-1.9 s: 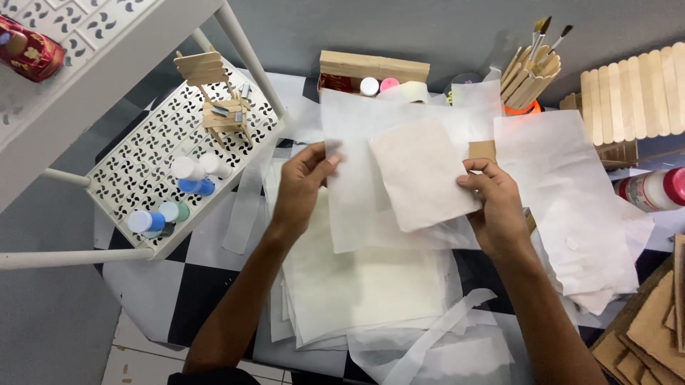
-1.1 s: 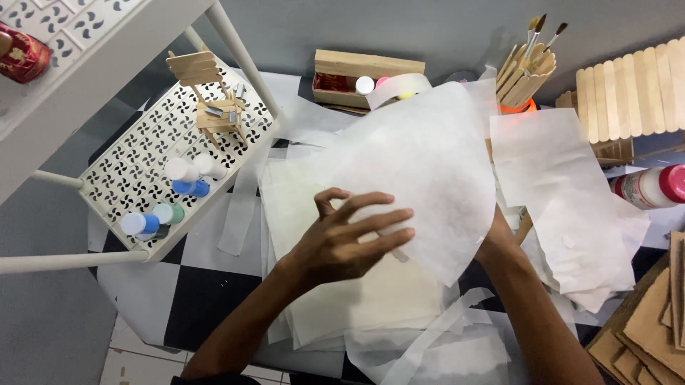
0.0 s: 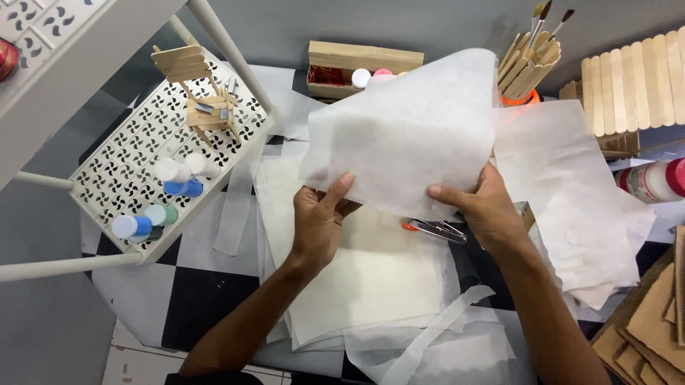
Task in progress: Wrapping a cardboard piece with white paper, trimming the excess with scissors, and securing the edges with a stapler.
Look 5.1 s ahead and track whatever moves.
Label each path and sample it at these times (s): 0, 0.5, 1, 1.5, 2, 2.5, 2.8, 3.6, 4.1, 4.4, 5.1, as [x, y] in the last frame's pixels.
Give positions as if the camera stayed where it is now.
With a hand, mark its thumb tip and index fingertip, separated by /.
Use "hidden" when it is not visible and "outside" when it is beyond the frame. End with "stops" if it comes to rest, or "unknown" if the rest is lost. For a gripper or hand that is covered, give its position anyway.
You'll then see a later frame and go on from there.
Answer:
translucent white paper sheet: [407, 139] [405, 147] [411, 152] [412, 152] [395, 134] [415, 145] [421, 145] [428, 144] [420, 144] [421, 147] [408, 157]
white-covered cardboard piece: [405, 163] [410, 158] [413, 156] [415, 155] [391, 144] [407, 151] [412, 153] [423, 150] [413, 155] [413, 156] [400, 163]
left hand: [350, 178]/[349, 172] [362, 182]/[361, 167] [365, 188]/[361, 174] [369, 194]/[365, 176] [359, 189]/[351, 171] [379, 197]/[370, 175] [382, 198]/[374, 183] [377, 197]/[378, 196] [381, 203]/[378, 197] [380, 204]/[373, 196] [387, 207]/[396, 212]
right hand: [426, 188]/[444, 153] [434, 180]/[457, 154] [443, 173]/[464, 151] [446, 171]/[470, 146] [461, 176]/[460, 181] [409, 197]/[404, 204] [408, 200]/[409, 204] [415, 203]/[414, 199] [412, 206]/[411, 199] [416, 206]/[416, 199] [401, 208]/[406, 203]

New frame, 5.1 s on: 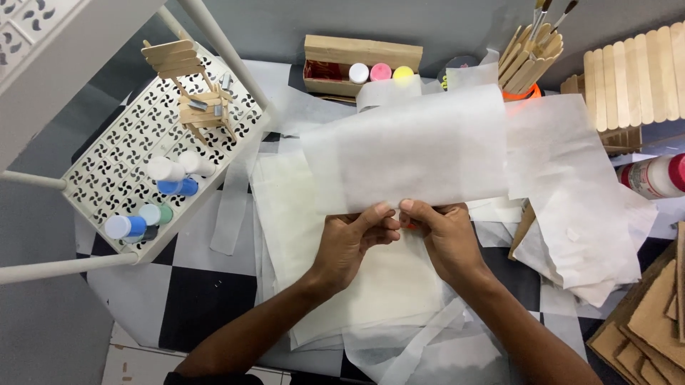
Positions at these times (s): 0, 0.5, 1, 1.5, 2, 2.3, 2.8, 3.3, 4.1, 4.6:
translucent white paper sheet: [407, 154] [405, 155] [389, 142] [397, 150] [398, 153] [382, 142] [376, 140] [373, 142] [376, 149] [379, 148]
white-covered cardboard piece: [399, 160] [398, 161] [384, 151] [389, 157] [391, 158] [377, 149] [373, 147] [370, 149] [374, 154] [377, 154]
left hand: [385, 205]/[395, 210] [386, 206]/[393, 210] [372, 196]/[376, 199] [377, 201]/[382, 204] [380, 205]/[384, 209] [369, 196]/[374, 202] [365, 192]/[371, 198] [370, 197]/[375, 202] [376, 202]/[382, 209] [377, 204]/[383, 211]
right hand: [400, 206]/[405, 200] [401, 207]/[404, 204] [407, 198]/[403, 202] [412, 200]/[410, 201] [412, 205]/[414, 203] [410, 194]/[411, 205] [420, 234]/[433, 214] [405, 210]/[384, 214] [404, 204]/[396, 212] [404, 205]/[397, 215]

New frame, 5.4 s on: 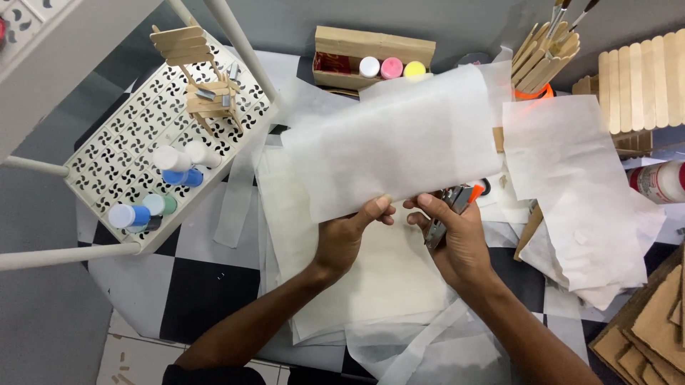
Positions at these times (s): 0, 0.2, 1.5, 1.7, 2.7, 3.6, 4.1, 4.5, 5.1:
translucent white paper sheet: [394, 144] [399, 151] [401, 154] [401, 154] [384, 145] [393, 155] [394, 156] [381, 150] [391, 156]
metal stapler with orange tip: [452, 214] [455, 216] [454, 218] [454, 218] [416, 227] [418, 231] [422, 232] [448, 258] [427, 234]
left hand: [386, 200]/[389, 207] [390, 204]/[395, 211] [390, 204]/[381, 184] [388, 202]/[377, 180] [375, 191]/[366, 177] [387, 203]/[376, 187] [386, 207]/[375, 191] [378, 199]/[369, 183] [387, 205]/[381, 193]
right hand: [419, 200]/[428, 181] [421, 202]/[436, 181] [419, 206]/[442, 185] [419, 207]/[442, 186] [413, 193]/[397, 210] [408, 199]/[402, 214] [406, 201]/[401, 220] [420, 236]/[440, 264] [412, 201]/[408, 223]

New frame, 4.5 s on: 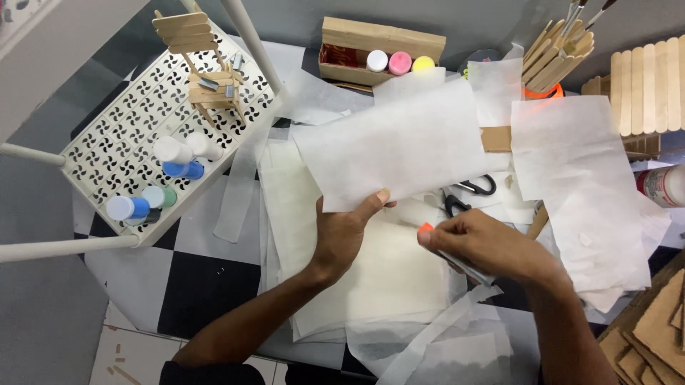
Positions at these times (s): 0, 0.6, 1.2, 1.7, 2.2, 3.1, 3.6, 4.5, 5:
translucent white paper sheet: [390, 145] [398, 152] [398, 152] [398, 152] [403, 150] [403, 144] [401, 147] [394, 127] [400, 132]
white-covered cardboard piece: [389, 150] [397, 156] [397, 156] [397, 156] [401, 155] [399, 151] [395, 151] [389, 138] [396, 138]
metal stapler with orange tip: [455, 257] [432, 232] [429, 228] [433, 227] [428, 228] [512, 195] [500, 205] [493, 202] [492, 213]
left hand: [386, 195]/[376, 179] [394, 201]/[387, 189] [396, 201]/[387, 188] [397, 201]/[385, 186] [394, 199]/[388, 187] [370, 192]/[367, 178] [388, 191]/[381, 182] [369, 180]/[369, 163] [400, 195]/[396, 180]
right hand: [427, 234]/[446, 263] [419, 198]/[413, 220] [415, 193]/[410, 215] [412, 197]/[411, 219] [413, 194]/[408, 219] [458, 180]/[490, 165] [446, 186]/[482, 173] [442, 183]/[467, 173] [427, 188]/[448, 178]

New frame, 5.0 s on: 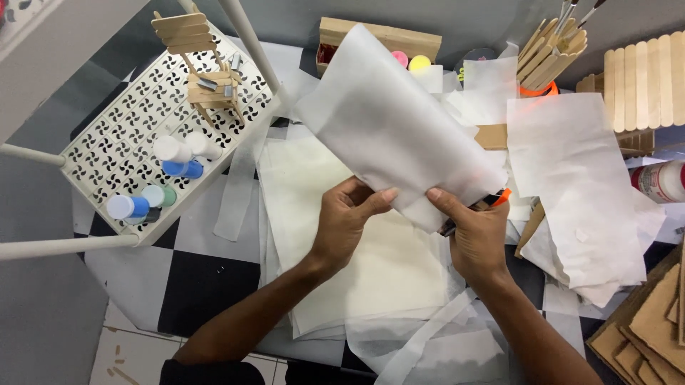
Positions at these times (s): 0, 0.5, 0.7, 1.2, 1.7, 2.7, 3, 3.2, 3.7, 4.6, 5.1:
translucent white paper sheet: [396, 130] [357, 105] [328, 103] [355, 121] [376, 136] [360, 122] [370, 135] [385, 147] [367, 166] [321, 147] [321, 147]
white-covered cardboard piece: [392, 137] [352, 111] [326, 108] [347, 126] [369, 138] [353, 127] [364, 143] [379, 155] [363, 169] [316, 153] [317, 153]
metal stapler with orange tip: [482, 205] [465, 191] [493, 175] [448, 203] [408, 228] stops
black-handled scissors: [477, 187] [477, 187] [477, 187] [477, 187] [444, 185] [495, 169] [469, 188] [477, 187] [471, 188] [402, 218] [403, 218]
left hand: [396, 193]/[393, 178] [343, 156]/[342, 142] [316, 139]/[317, 123] [315, 138]/[322, 125] [332, 147]/[342, 125] [359, 165]/[347, 152] [374, 182]/[369, 167] [387, 196]/[385, 179] [399, 208]/[396, 184] [366, 193]/[371, 179] [367, 193]/[375, 179]
right hand: [423, 186]/[443, 176] [425, 192]/[443, 179] [455, 177]/[478, 160] [413, 243]/[414, 216] [454, 208]/[455, 176] [461, 196]/[471, 164] [416, 204]/[448, 179] [414, 200]/[453, 176] [411, 203]/[451, 177] [379, 252]/[389, 223] [379, 250]/[390, 224]

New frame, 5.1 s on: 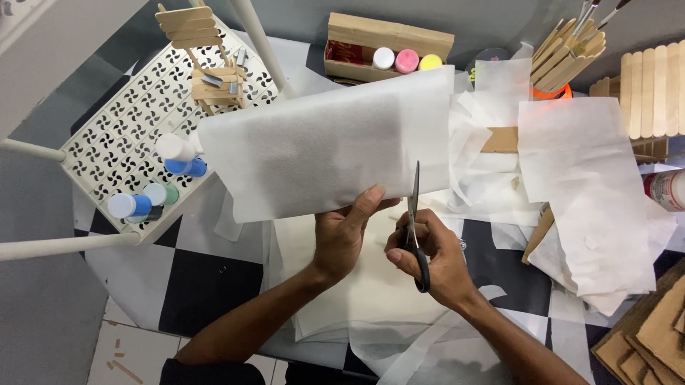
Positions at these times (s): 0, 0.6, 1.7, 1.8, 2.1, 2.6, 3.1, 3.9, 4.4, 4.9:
translucent white paper sheet: [330, 147] [329, 147] [330, 147] [335, 148] [337, 148] [347, 158] [351, 162] [361, 166] stops
white-covered cardboard piece: [325, 153] [325, 154] [328, 153] [333, 155] [335, 156] [346, 163] [353, 166] [365, 172] stops
black-handled scissors: [414, 222] [414, 221] [413, 217] [416, 215] [416, 213] [425, 209] [432, 205] [443, 197] [444, 197] [450, 194]
left hand: [376, 195]/[384, 180] [374, 194]/[381, 174] [377, 195]/[381, 176] [380, 198]/[387, 180] [382, 198]/[389, 179] [392, 205]/[399, 188] [395, 208]/[400, 190] [405, 212]/[408, 196] stops
right hand: [388, 254]/[398, 227] [388, 251]/[397, 226] [388, 247]/[400, 229] [391, 246]/[402, 227] [389, 245]/[402, 228] [394, 245]/[407, 223] [402, 245]/[413, 219] [415, 242]/[426, 210] [415, 240]/[428, 212] [427, 238]/[434, 211]

